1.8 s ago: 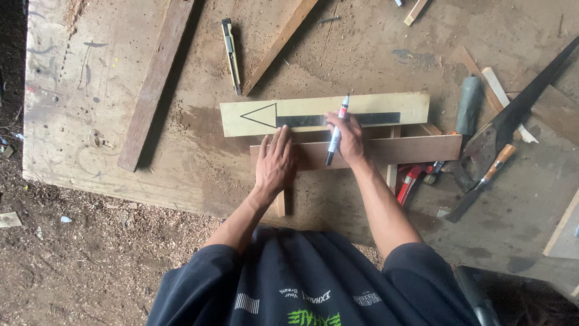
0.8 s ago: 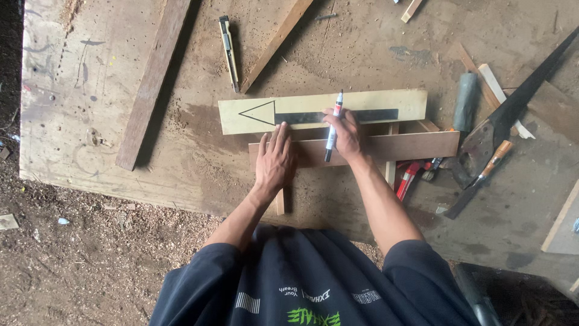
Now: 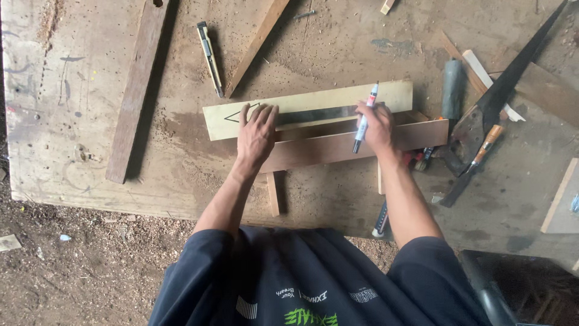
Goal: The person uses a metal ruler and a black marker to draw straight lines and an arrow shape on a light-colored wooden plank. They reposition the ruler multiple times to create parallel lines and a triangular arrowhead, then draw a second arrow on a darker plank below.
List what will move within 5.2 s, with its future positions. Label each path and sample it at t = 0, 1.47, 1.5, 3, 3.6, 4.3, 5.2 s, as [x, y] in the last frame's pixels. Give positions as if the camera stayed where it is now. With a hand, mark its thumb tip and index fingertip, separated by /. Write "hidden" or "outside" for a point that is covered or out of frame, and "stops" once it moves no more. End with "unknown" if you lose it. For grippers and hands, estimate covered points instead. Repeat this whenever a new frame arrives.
white marker with black cap: [365, 118] [362, 102] [362, 101] [320, 119] [300, 104] [305, 97] [331, 113]
left hand: [267, 126]/[274, 106] [268, 128]/[277, 112] [267, 128]/[277, 111] [293, 150]/[288, 124] [297, 147]/[291, 119] stops
right hand: [361, 115]/[359, 111] [361, 111]/[354, 98] [361, 111]/[354, 98] [309, 120]/[312, 110] [284, 110]/[284, 106] [284, 99]/[286, 95] [315, 119]/[320, 105]

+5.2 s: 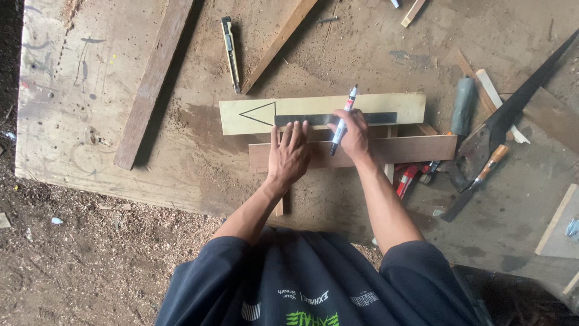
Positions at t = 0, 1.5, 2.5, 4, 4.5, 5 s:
white marker with black cap: [344, 120] [380, 127] [379, 128] [382, 114] [308, 98] [335, 115]
left hand: [310, 153]/[305, 121] [302, 131]/[309, 115] [303, 131]/[309, 113] [304, 144]/[308, 119] [317, 148]/[312, 123] [279, 129]/[289, 110]
right hand: [326, 124]/[334, 112] [380, 126]/[376, 118] [375, 126]/[375, 123] [381, 103]/[363, 99] [286, 106]/[290, 103] [323, 119]/[324, 108]

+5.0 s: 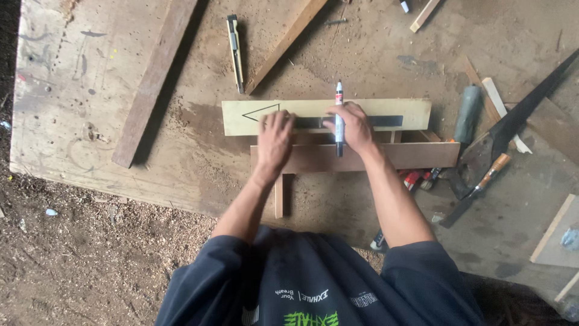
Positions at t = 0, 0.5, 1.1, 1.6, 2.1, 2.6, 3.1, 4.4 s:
left hand: [282, 130]/[292, 112] [287, 126]/[289, 117] [290, 128]/[289, 118] [285, 128]/[289, 119] [308, 164]/[314, 152] [288, 139]/[288, 123] [310, 158]/[312, 134] [319, 153]/[311, 124]
right hand: [327, 122]/[328, 111] [330, 131]/[332, 116] [330, 131]/[331, 118] [330, 132]/[332, 118] [331, 131]/[335, 117] [332, 131]/[336, 117] [331, 132]/[334, 117] [335, 108]/[325, 104]

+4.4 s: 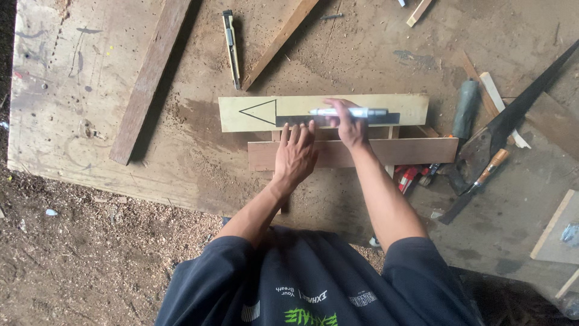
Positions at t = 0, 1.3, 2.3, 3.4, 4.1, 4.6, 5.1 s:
white marker with black cap: [348, 112] [309, 99] [319, 95] [364, 95] [349, 97] [358, 94] [372, 96]
right hand: [334, 105]/[324, 100] [287, 110]/[292, 106] [300, 107]/[304, 103] [343, 104]/[345, 103] [332, 106]/[333, 105] [342, 102]/[343, 101] [356, 102]/[358, 102]

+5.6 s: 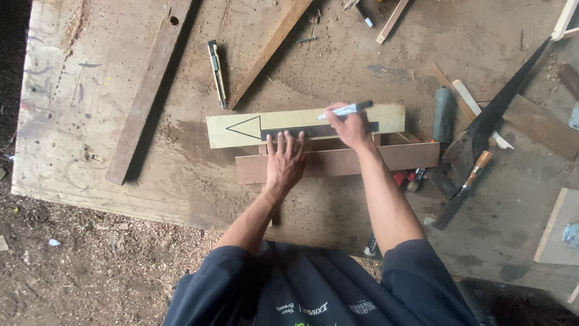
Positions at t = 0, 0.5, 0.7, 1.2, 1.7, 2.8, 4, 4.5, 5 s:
white marker with black cap: [346, 110] [339, 135] [340, 137] [340, 130] [339, 111] [341, 108] [343, 107] [343, 108] [355, 107]
metal ruler: [320, 130] [317, 129] [315, 132] [317, 134] [316, 117] [312, 112] stops
left hand: [307, 158]/[300, 133] [272, 145]/[274, 125] [264, 148]/[271, 129] [264, 146]/[272, 131] [266, 127]/[262, 106] [251, 123]/[248, 110] [252, 122]/[253, 119] [252, 121]/[252, 116] [222, 107]/[228, 102]
right hand: [327, 112]/[326, 110] [325, 139]/[333, 124] [330, 137]/[333, 126] [334, 135]/[334, 126] [332, 118]/[331, 105] [332, 117]/[333, 100] [332, 116]/[333, 100] [332, 116]/[333, 100] [340, 106]/[343, 94]

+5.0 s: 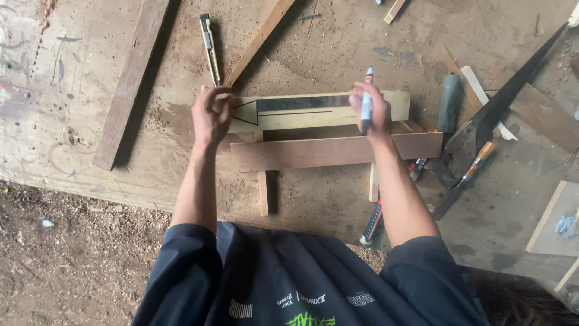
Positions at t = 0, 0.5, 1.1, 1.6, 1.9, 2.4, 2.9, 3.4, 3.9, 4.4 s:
white marker with black cap: [367, 101] [360, 121] [313, 149] [290, 143] [287, 141] [286, 140] [286, 141] [286, 137] [317, 134] [311, 135]
metal ruler: [320, 102] [320, 102] [335, 100] [329, 103] stops
left hand: [225, 97]/[231, 90] [211, 102]/[209, 94] [281, 99]/[299, 98] [286, 108]/[300, 113] [284, 110]/[298, 113] [281, 111]/[294, 113] [279, 112]/[294, 112] [282, 112]/[296, 113] [279, 117]/[297, 112] [286, 116]/[299, 113]
right hand: [351, 99]/[355, 86] [351, 108]/[354, 99] [301, 136]/[303, 130] [278, 133]/[284, 131] [275, 131]/[280, 129] [273, 130]/[278, 129] [274, 131]/[278, 129] [273, 127]/[278, 126] [304, 122]/[308, 124] [300, 124]/[304, 124]

